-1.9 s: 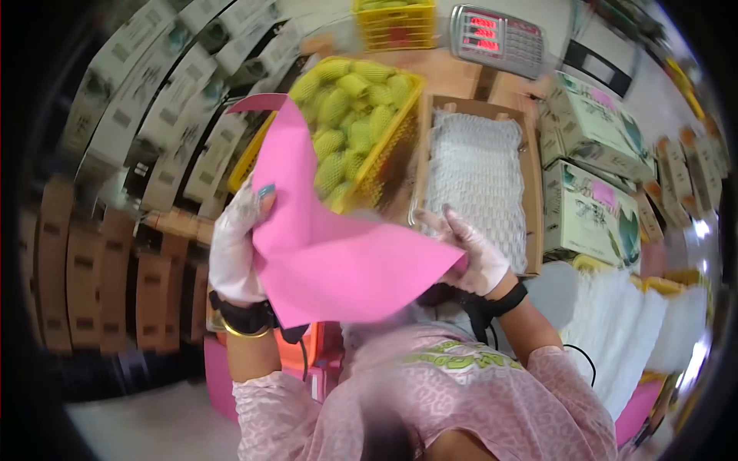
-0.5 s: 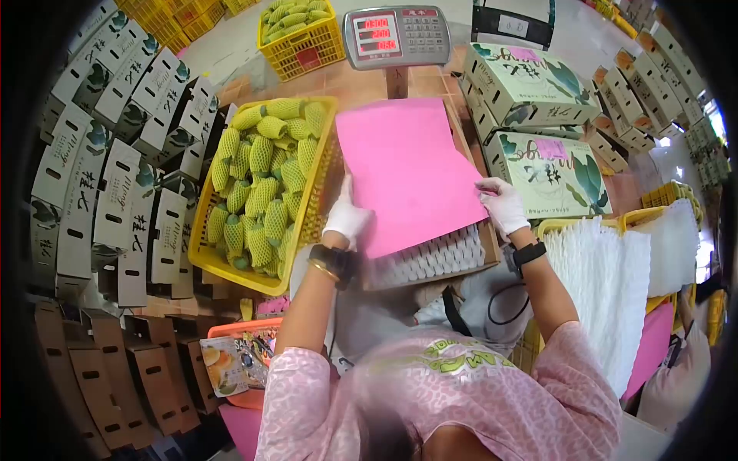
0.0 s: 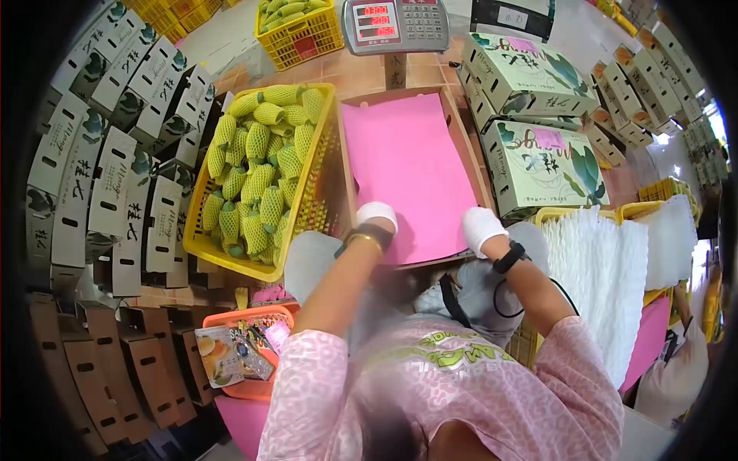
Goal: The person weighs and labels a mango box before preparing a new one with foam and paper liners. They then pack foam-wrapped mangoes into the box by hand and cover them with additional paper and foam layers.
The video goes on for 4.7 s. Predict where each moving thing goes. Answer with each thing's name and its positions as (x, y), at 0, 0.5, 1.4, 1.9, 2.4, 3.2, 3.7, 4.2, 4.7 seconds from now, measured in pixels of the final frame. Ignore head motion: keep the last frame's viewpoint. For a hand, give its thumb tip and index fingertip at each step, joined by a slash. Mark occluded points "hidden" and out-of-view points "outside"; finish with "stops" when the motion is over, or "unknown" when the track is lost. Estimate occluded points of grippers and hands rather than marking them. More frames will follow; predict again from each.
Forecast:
mango in yellow foam net: hidden hidden hidden hidden (253, 196) (405, 223) (443, 224) (445, 226) (459, 226)
pink printed shipping label: hidden hidden hidden hidden hidden hidden outside outside (293, 96)
left hand: (381, 224)/(382, 222) (394, 153)/(386, 142) (315, 142)/(311, 130) (257, 225)/(249, 217) (244, 188)/(233, 178) (380, 179)/(381, 173) (360, 209)/(357, 185) (329, 132)/(316, 121) (261, 129)/(265, 127)
right hand: (471, 229)/(470, 229) (443, 180)/(440, 176) (415, 144)/(419, 140) (493, 189)/(493, 192) (367, 178)/(367, 158) (396, 220)/(392, 189) (436, 227)/(437, 213) (441, 239)/(446, 202) (488, 213)/(494, 192)

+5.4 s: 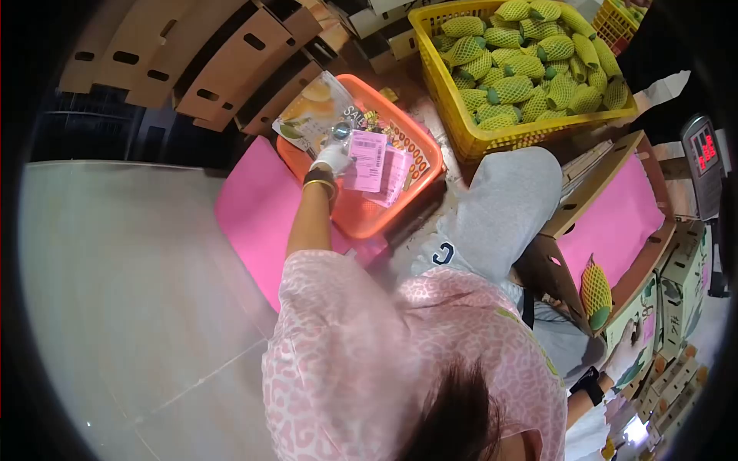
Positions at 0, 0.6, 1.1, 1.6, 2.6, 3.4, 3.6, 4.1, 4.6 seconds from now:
pink printed shipping label: (366, 160) (363, 157) (396, 170) (400, 166) (398, 170) (391, 168) (388, 176) (461, 164) (382, 172)
pink printed shipping label: hidden hidden hidden hidden hidden (557, 215) (571, 215) (501, 199) hidden
stack of pink labels: (392, 176) (392, 176) (397, 176) (399, 172) (398, 176) (390, 174) (389, 181) (468, 166) (381, 175)
left hand: (354, 160)/(349, 158) (372, 162)/(372, 170) (368, 161)/(371, 163) (381, 164)/(380, 151) (389, 183)/(381, 171) (389, 179)/(368, 177) (387, 195)/(376, 192) (432, 177)/(438, 158) (366, 178)/(361, 168)
right hand: (632, 325)/(639, 321) (627, 326)/(634, 324) (624, 335)/(631, 333) (625, 326)/(633, 323) (630, 310)/(641, 305) (557, 223)/(555, 220) (575, 221)/(572, 223) (505, 198)/(501, 197) (545, 228)/(544, 213)

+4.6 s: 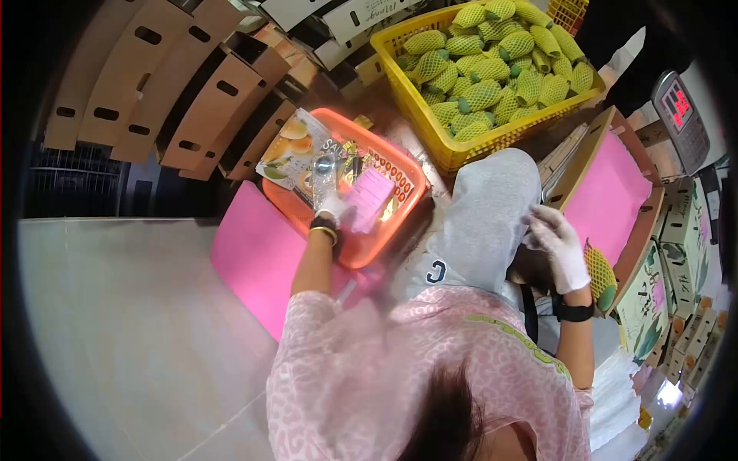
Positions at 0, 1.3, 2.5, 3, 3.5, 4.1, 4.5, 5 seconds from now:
mango in yellow foam net: hidden hidden (623, 247) (593, 266) (591, 274) (587, 278) stops
pink printed shipping label: (368, 199) hidden hidden hidden hidden (415, 200) stops
left hand: (354, 208)/(348, 198) (493, 103)/(467, 69) (581, 196)/(590, 158) (576, 211)/(603, 179) (579, 271)/(601, 259) (586, 274)/(593, 264) (578, 273)/(597, 262) (576, 262)/(593, 259)
right hand: (534, 225)/(530, 210) (644, 325)/(642, 323) (615, 257)/(626, 239) (609, 261)/(614, 248) (597, 295)/(609, 268) (601, 294)/(610, 269) (597, 293)/(610, 262) (597, 298)/(606, 268)

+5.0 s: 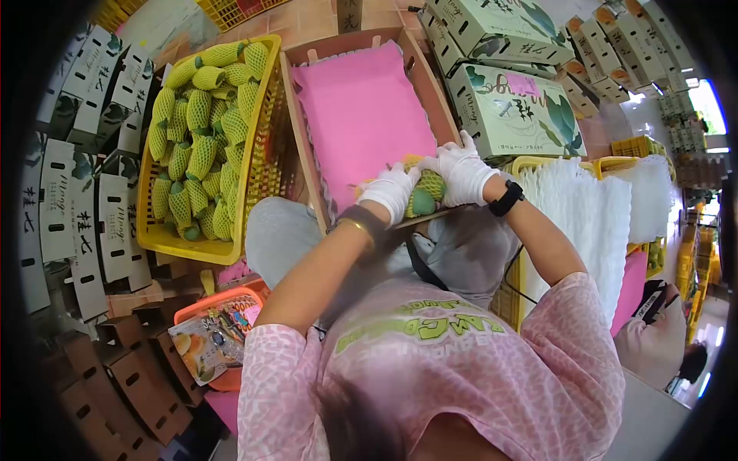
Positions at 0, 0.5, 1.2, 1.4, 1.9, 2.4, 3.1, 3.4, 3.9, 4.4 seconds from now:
mango in yellow foam net: (431, 184) (435, 187) (424, 168) stops
mango in yellow foam net: (415, 201) (420, 205) (387, 187) stops
mango in yellow foam net: hidden hidden hidden hidden hidden (185, 156) (332, 166) (342, 195) (348, 199) (360, 195)
left hand: (396, 201)/(407, 176) (400, 208)/(415, 183) (241, 171)/(226, 148) (203, 178)/(185, 167) (209, 152)/(186, 146) (133, 130)/(156, 114) (308, 160)/(283, 144) (312, 159)/(295, 153) (312, 182)/(315, 147) (350, 198)/(370, 181)
right hand: (447, 200)/(426, 168) (451, 204)/(430, 171) (426, 218)/(430, 194) (427, 212)/(427, 190) (419, 214)/(429, 183) (407, 176)/(428, 116) (335, 186)/(337, 163) (332, 208)/(334, 183) (433, 149)/(429, 121) (414, 192)/(403, 167)

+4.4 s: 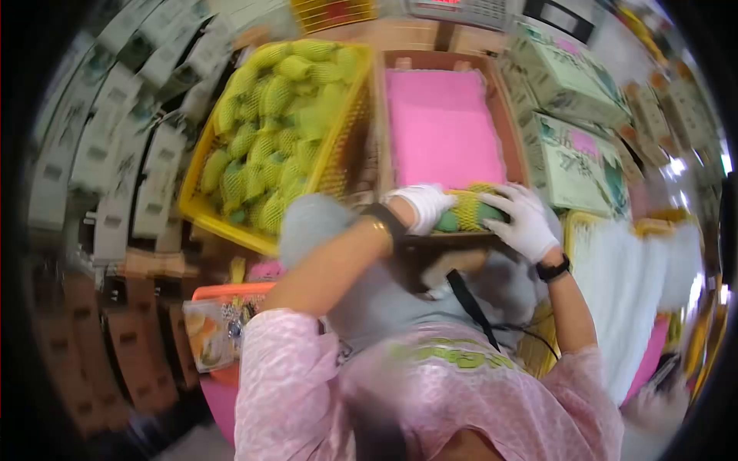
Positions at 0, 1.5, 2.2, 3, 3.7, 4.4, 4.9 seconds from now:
mango in yellow foam net: hidden (383, 91) (451, 165) (442, 127) (439, 124) (488, 165) (483, 168)
left hand: (428, 216)/(450, 204) (369, 78)/(386, 71) (458, 137)/(465, 129) (426, 87)/(436, 87) (401, 101)/(394, 91) (384, 132)/(384, 100) (345, 107)/(327, 81)
right hand: (491, 222)/(487, 196) (409, 69)/(405, 48) (454, 115)/(437, 104) (434, 129)/(451, 89) (434, 144)/(442, 94) (483, 172)/(477, 145) (477, 176)/(470, 144)

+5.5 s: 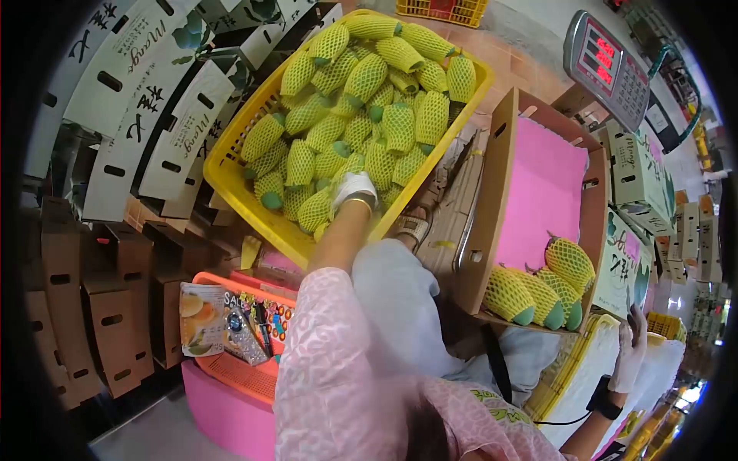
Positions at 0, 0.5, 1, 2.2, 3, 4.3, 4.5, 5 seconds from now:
mango in yellow foam net: hidden hidden (349, 177) (593, 279) (571, 285) (571, 285) (571, 285) hidden
mango in yellow foam net: hidden hidden hidden hidden hidden (498, 181) (562, 223) (510, 242)
left hand: (376, 204)/(360, 179) (330, 166)/(307, 151) (349, 188)/(338, 189) (543, 263)/(571, 243) (533, 214)/(555, 164) (499, 179)/(494, 141) (546, 230)/(547, 180) (321, 230)/(325, 206)
right hand: (623, 326)/(634, 306) (617, 316)/(627, 295) (619, 336)/(626, 321) (587, 269)/(595, 247) (596, 270)/(597, 250) (585, 254)/(602, 211) (545, 255)/(568, 181) (501, 253)/(516, 231)

